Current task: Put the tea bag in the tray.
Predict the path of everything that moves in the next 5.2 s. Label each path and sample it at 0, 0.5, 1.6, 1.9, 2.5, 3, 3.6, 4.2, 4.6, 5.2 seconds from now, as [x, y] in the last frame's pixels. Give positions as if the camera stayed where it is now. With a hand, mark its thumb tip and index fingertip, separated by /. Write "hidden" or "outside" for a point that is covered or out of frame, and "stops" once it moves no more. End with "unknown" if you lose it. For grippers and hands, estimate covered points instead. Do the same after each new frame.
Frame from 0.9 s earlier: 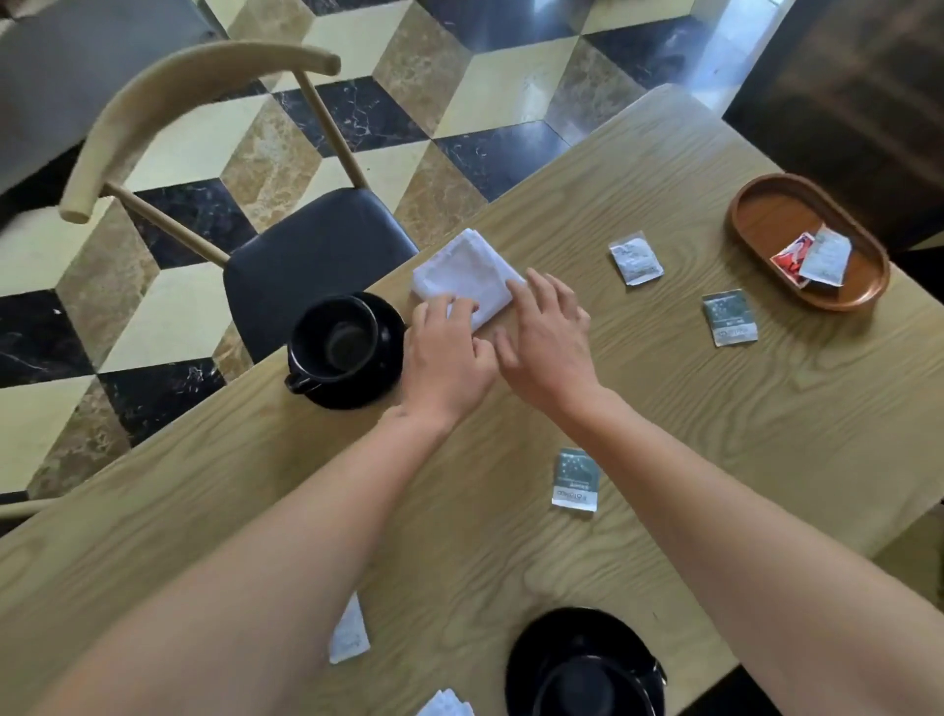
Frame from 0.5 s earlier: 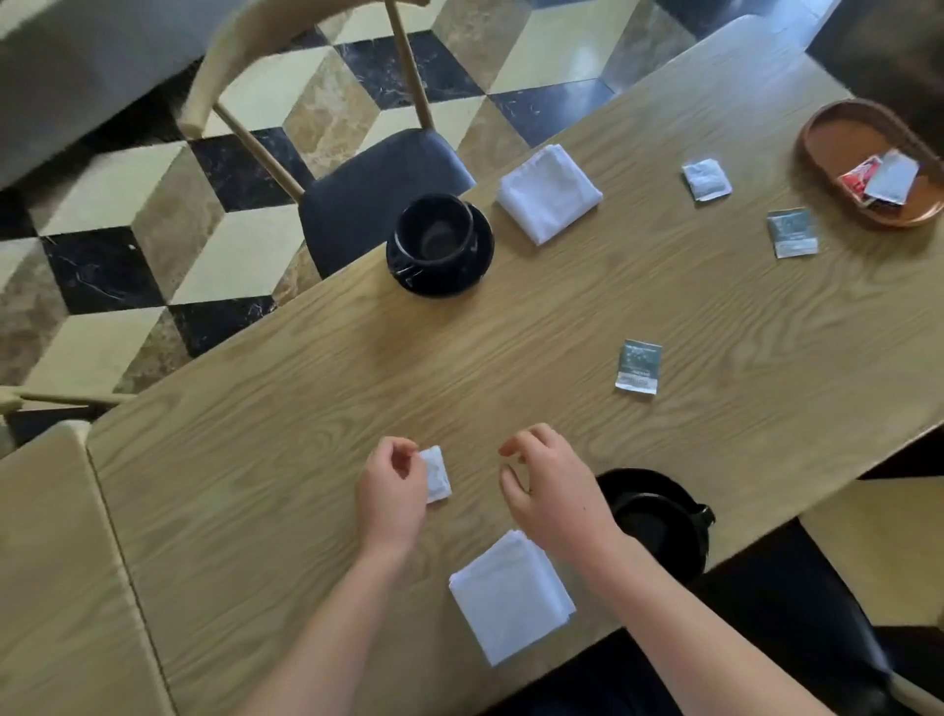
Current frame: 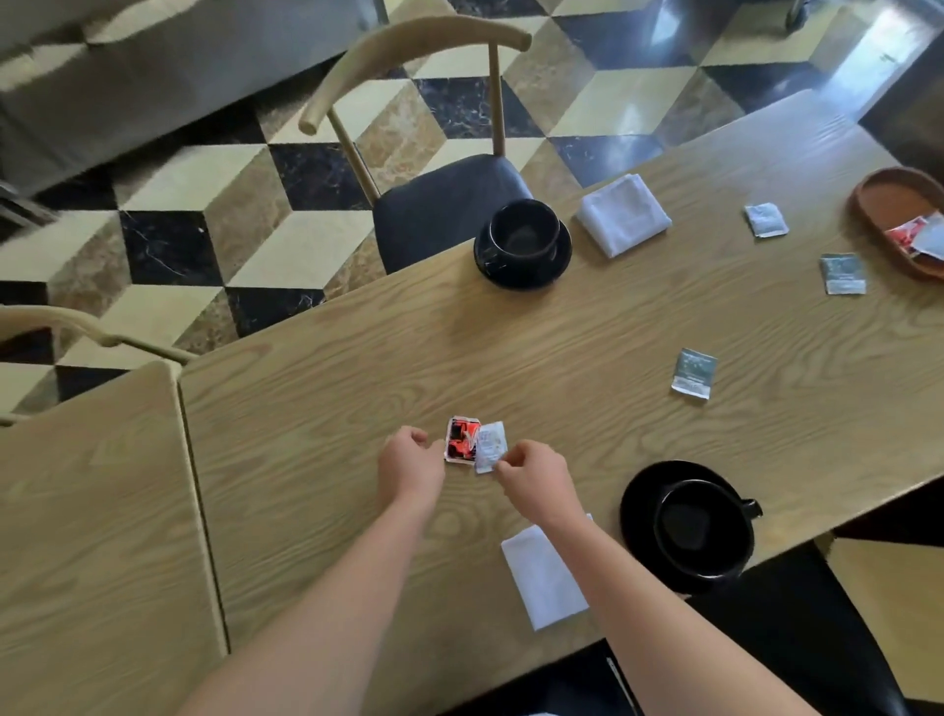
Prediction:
red tea bag packet: [462, 440] [469, 443] [488, 488] [540, 465] [571, 405] [592, 410] hidden hidden hidden hidden
white tea bag packet: [490, 446] [493, 442] [519, 471] [540, 505] [582, 431] [601, 442] outside outside outside outside
green tea bag packet: [693, 373] [693, 373] [693, 373] [693, 373] [693, 374] [696, 398] outside hidden hidden outside
left hand: [439, 440]/[427, 439] [476, 441]/[462, 443] [495, 463]/[488, 466] [561, 463]/[573, 480] [602, 424]/[592, 408] [621, 425]/[628, 421] outside outside unknown
right hand: [505, 465]/[501, 473] [494, 451]/[515, 447] [522, 478]/[516, 488] [538, 502]/[530, 528] [689, 371]/[725, 382] [685, 396]/[691, 395] outside unknown

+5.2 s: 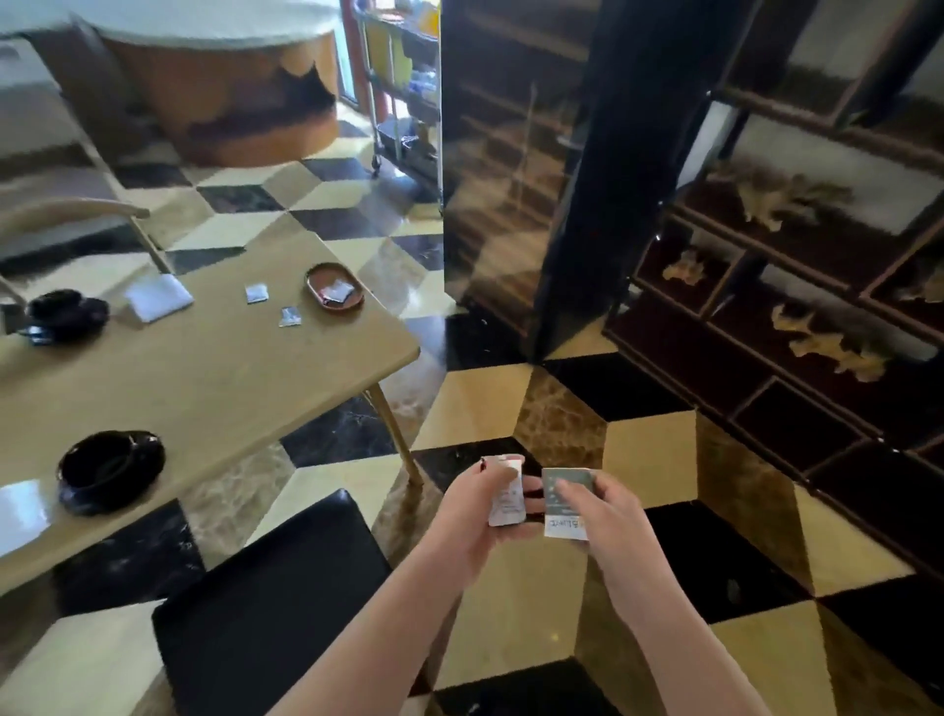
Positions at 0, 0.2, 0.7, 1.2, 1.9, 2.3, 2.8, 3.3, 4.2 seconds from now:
red tea bag packet: hidden [461, 408] [431, 339] [331, 317] [253, 328] [247, 339] [246, 337] [263, 311] hidden
white tea bag packet: [506, 492] [482, 425] [443, 335] [339, 311] [257, 324] [251, 336] [250, 333] [266, 307] hidden
green tea bag packet: [566, 503] [532, 423] [470, 297] [353, 282] [261, 295] [255, 305] [255, 304] [274, 281] [319, 249]
green tea bag packet: [291, 316] [291, 316] [291, 316] [291, 316] [291, 316] [287, 312] [267, 291] [300, 268] [321, 264]
white tea bag packet: [257, 294] [257, 294] [257, 294] [257, 294] [257, 294] [257, 294] [258, 294] [285, 267] [325, 260]
left hand: [514, 475]/[526, 467] [485, 414]/[492, 407] [440, 321]/[444, 326] [357, 308]/[356, 305] [278, 318]/[273, 316] [269, 331]/[263, 327] [266, 325]/[263, 329] [282, 298]/[282, 306] [329, 274]/[323, 279]
right hand: [560, 478]/[556, 477] [521, 414]/[515, 416] [453, 311]/[450, 309] [351, 302]/[359, 305] [294, 315]/[274, 312] [286, 309]/[277, 307] [264, 289]/[255, 286] [288, 262]/[297, 262] [319, 257]/[322, 256]

